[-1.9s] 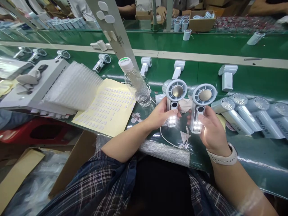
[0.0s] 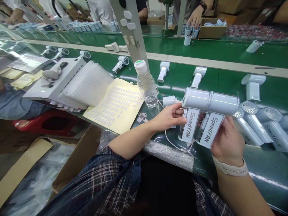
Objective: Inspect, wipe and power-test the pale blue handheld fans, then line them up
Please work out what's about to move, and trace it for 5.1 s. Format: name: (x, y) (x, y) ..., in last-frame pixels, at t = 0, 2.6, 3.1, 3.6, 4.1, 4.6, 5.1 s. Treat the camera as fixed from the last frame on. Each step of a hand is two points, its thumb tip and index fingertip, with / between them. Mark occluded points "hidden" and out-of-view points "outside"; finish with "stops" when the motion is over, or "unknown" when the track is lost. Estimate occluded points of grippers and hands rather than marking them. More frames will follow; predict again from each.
pale blue handheld fan: (194, 111) (136, 111) (137, 112) (139, 113) (218, 138) hidden hidden
pale blue handheld fan: (217, 116) outside (261, 151) (240, 150) (228, 149) hidden hidden
pale blue handheld fan: (253, 87) (253, 87) (253, 87) (253, 87) (253, 87) (253, 87) outside
left hand: (191, 122)/(190, 110) (169, 127)/(156, 114) unknown
right hand: (220, 113)/(216, 108) (262, 156)/(253, 147) unknown

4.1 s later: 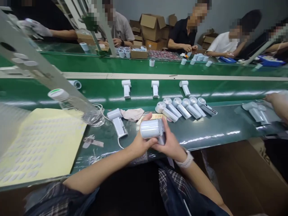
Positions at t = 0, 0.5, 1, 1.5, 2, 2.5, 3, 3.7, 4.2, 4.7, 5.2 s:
pale blue handheld fan: (155, 88) (155, 88) (155, 88) (148, 86) (110, 111) (106, 115) (106, 118) (104, 121) (113, 115) (140, 128) (135, 118)
pale blue handheld fan: (184, 88) (184, 88) (188, 87) (158, 80) (126, 102) (125, 108) (123, 110) (124, 111) (130, 110) (144, 107) (160, 113)
pale blue handheld fan: (126, 88) (126, 88) (126, 88) (126, 88) (126, 88) (126, 88) (126, 88) (126, 88) (123, 100) (120, 115) hidden
white charging cable: (120, 144) (120, 144) (120, 144) (120, 144) (120, 144) (122, 150) (126, 153) (136, 151) (135, 148) stops
left hand: (157, 141)/(151, 115) (124, 125)/(132, 119) (129, 128)/(133, 122) (127, 121)/(133, 117) (92, 111)/(119, 115) (84, 114)/(119, 118) (78, 116)/(115, 121) (76, 127)/(116, 124) (100, 115)/(123, 114) (127, 142)/(133, 131) (138, 132)/(140, 120)

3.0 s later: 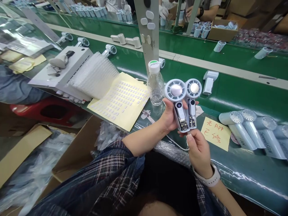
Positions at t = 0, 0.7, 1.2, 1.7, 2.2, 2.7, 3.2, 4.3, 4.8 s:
pale blue handheld fan: (178, 103) (178, 106) (187, 104) (219, 136) (205, 116) (205, 116) (205, 117) (200, 114) (202, 115)
pale blue handheld fan: (193, 101) (195, 103) (200, 104) (216, 109) (239, 127) (228, 126) (226, 127) (222, 129) (232, 127)
pale blue handheld fan: (209, 82) (209, 82) (203, 97) (198, 108) stops
left hand: (162, 92)/(182, 109) (163, 103)/(183, 113) (183, 100)/(196, 106) (203, 146)/(200, 131) (211, 138)/(207, 121) (210, 141)/(204, 121) (210, 141)/(205, 121) (210, 131)/(202, 118) (211, 130)/(202, 117)
right hand: (186, 131)/(182, 136) (193, 136)/(190, 144) unknown

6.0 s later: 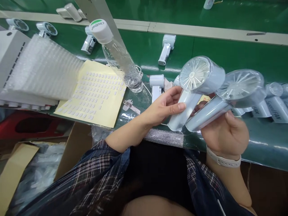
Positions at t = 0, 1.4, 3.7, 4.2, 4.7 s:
pale blue handheld fan: (194, 89) (200, 94) (89, 118) hidden hidden
pale blue handheld fan: (230, 97) (230, 106) hidden hidden (243, 117)
left hand: (190, 107)/(188, 94) (193, 118)/(187, 97) (132, 132)/(132, 104) unknown
right hand: (228, 109)/(213, 98) (224, 112)/(225, 101) unknown

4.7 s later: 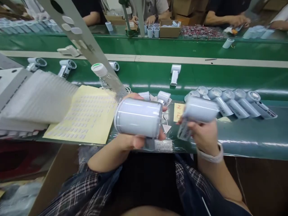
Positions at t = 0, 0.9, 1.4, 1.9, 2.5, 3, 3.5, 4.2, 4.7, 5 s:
pale blue handheld fan: hidden (271, 128) (254, 124) (254, 124) hidden hidden hidden hidden hidden hidden
pale blue handheld fan: (198, 115) outside hidden hidden hidden hidden hidden hidden hidden hidden
pale blue handheld fan: (163, 98) (163, 98) (154, 92) (142, 94) (139, 96) (135, 99) (136, 99) (136, 103) (135, 101) (143, 101)
pale blue handheld fan: (175, 74) (175, 74) (178, 73) (133, 92) (125, 96) (95, 102) (96, 99) (82, 102) (110, 98) (116, 102)
white charging cable: (154, 135) (154, 135) (154, 135) (154, 135) (149, 139) (145, 138) (149, 141) (147, 139) (150, 136) (150, 136)
pale wiping cloth: (154, 98) (154, 98) (154, 98) (154, 98) (154, 98) (154, 98) (154, 98) (154, 98) (165, 103) (171, 101)
right hand: (188, 123)/(190, 105) (263, 128)/outside (179, 86)/(180, 82) (167, 111)/(157, 106) (154, 126)/(156, 124) (149, 126)/(153, 132) (152, 124)/(153, 130) (156, 117)/(157, 126) (163, 109)/(162, 109) (175, 95)/(172, 96)

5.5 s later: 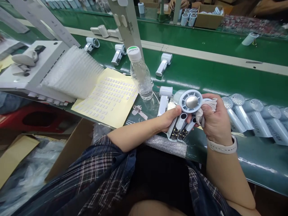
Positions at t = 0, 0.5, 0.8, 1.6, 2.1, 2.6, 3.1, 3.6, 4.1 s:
pale blue handheld fan: (185, 110) (177, 103) (187, 97) (188, 95) (183, 93) (183, 93) (185, 96) (185, 100) (193, 100)
pale blue handheld fan: (191, 125) (196, 98) (217, 101) (209, 104) (207, 105) (211, 105) (209, 105) (210, 107) (209, 109)
pale wiping cloth: (207, 108) (189, 118) (179, 124) stops
left hand: (175, 105)/(187, 123) (169, 105)/(182, 107) (185, 105)/(182, 100) (191, 115)/(186, 100) (189, 109)/(183, 99) (189, 105)/(181, 98) (190, 107)/(186, 100) (183, 98)/(177, 99) (190, 108)/(187, 100)
right hand: (199, 104)/(199, 99) (186, 100)/(185, 92) (195, 120)/(199, 106) (196, 113)/(200, 110) (196, 115)/(198, 109) (202, 111)/(201, 110) (199, 111)/(200, 110) (219, 106)/(201, 107) (211, 110)/(201, 109)

